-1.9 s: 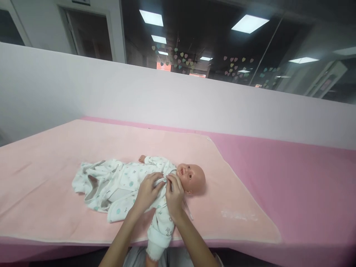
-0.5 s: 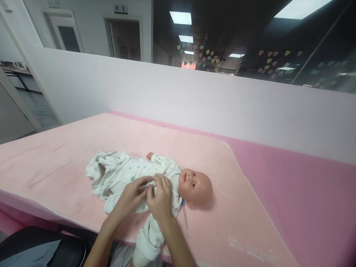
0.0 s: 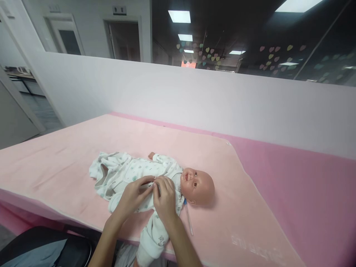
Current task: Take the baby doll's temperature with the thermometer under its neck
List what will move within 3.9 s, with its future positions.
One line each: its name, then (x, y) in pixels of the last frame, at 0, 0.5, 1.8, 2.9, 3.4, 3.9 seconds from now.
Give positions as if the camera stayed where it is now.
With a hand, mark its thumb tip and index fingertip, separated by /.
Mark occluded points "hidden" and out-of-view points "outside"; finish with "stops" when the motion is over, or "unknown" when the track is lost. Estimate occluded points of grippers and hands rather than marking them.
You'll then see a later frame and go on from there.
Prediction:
left hand: (154, 185)/(156, 177) (150, 186)/(153, 178) (146, 185)/(151, 179) (147, 185)/(152, 182) (135, 189)/(141, 182) (136, 186)/(140, 180)
right hand: (157, 184)/(152, 183) (157, 183)/(153, 182) (155, 186)/(153, 183) (157, 185)/(153, 182) (142, 187)/(140, 185) (142, 182)/(141, 183)

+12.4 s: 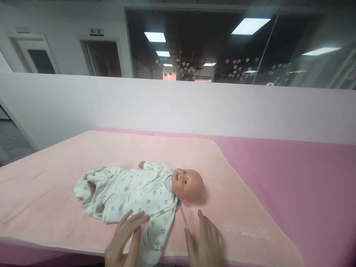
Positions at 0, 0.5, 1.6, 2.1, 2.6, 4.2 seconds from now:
thermometer with blue tip: (184, 216) (188, 221) (200, 179) (183, 181) (197, 195) (182, 211)
left hand: (140, 229)/(150, 219) (154, 199)/(156, 186) unknown
right hand: (188, 228)/(195, 212) (200, 218)/(199, 227) (194, 166)/(206, 180) (194, 160)/(204, 174) (210, 184)/(213, 204) (181, 213)/(181, 217)

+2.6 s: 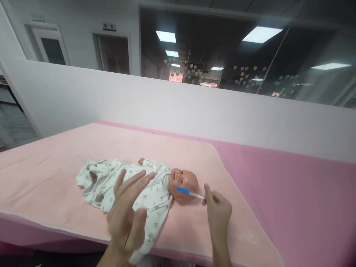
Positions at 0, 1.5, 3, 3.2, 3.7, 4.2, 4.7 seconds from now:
thermometer with blue tip: (191, 194) (176, 207) (174, 215) stops
white patterned baby onesie: (131, 178) (131, 178) (122, 184) stops
right hand: (204, 185)/(205, 204) (174, 209)/(175, 214) (156, 189)/(155, 187) stops

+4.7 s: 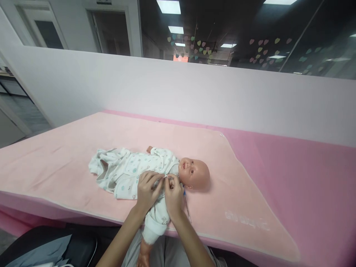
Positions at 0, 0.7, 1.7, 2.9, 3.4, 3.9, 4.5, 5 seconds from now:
left hand: (162, 178)/(164, 176) (161, 178)/(164, 175) (161, 179)/(166, 176) (160, 178)/(164, 174) (149, 175)/(154, 174) (150, 175)/(154, 174) (153, 177)/(155, 175) (148, 179)/(149, 180)

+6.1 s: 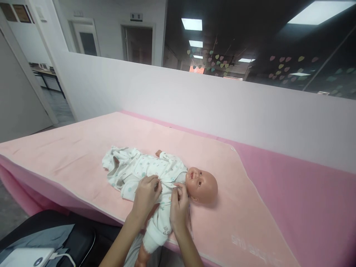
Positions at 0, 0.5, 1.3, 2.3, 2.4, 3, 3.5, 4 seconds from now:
white patterned baby onesie: (144, 171) (143, 170) (144, 170) (144, 171) (144, 171) (144, 170) (145, 172) (146, 177)
left hand: (159, 182)/(161, 183) (159, 181)/(161, 183) (157, 181)/(160, 182) (143, 183)/(145, 182) (144, 182)/(145, 181) (143, 178)/(148, 176) (146, 179)/(148, 181) (140, 180)/(142, 180)
right hand: (176, 187)/(174, 185) (177, 187)/(175, 185) (178, 187)/(176, 185) (179, 188)/(176, 186) (178, 188)/(176, 186) (176, 188)/(174, 186) (175, 188)/(172, 185) (193, 230)/(191, 215)

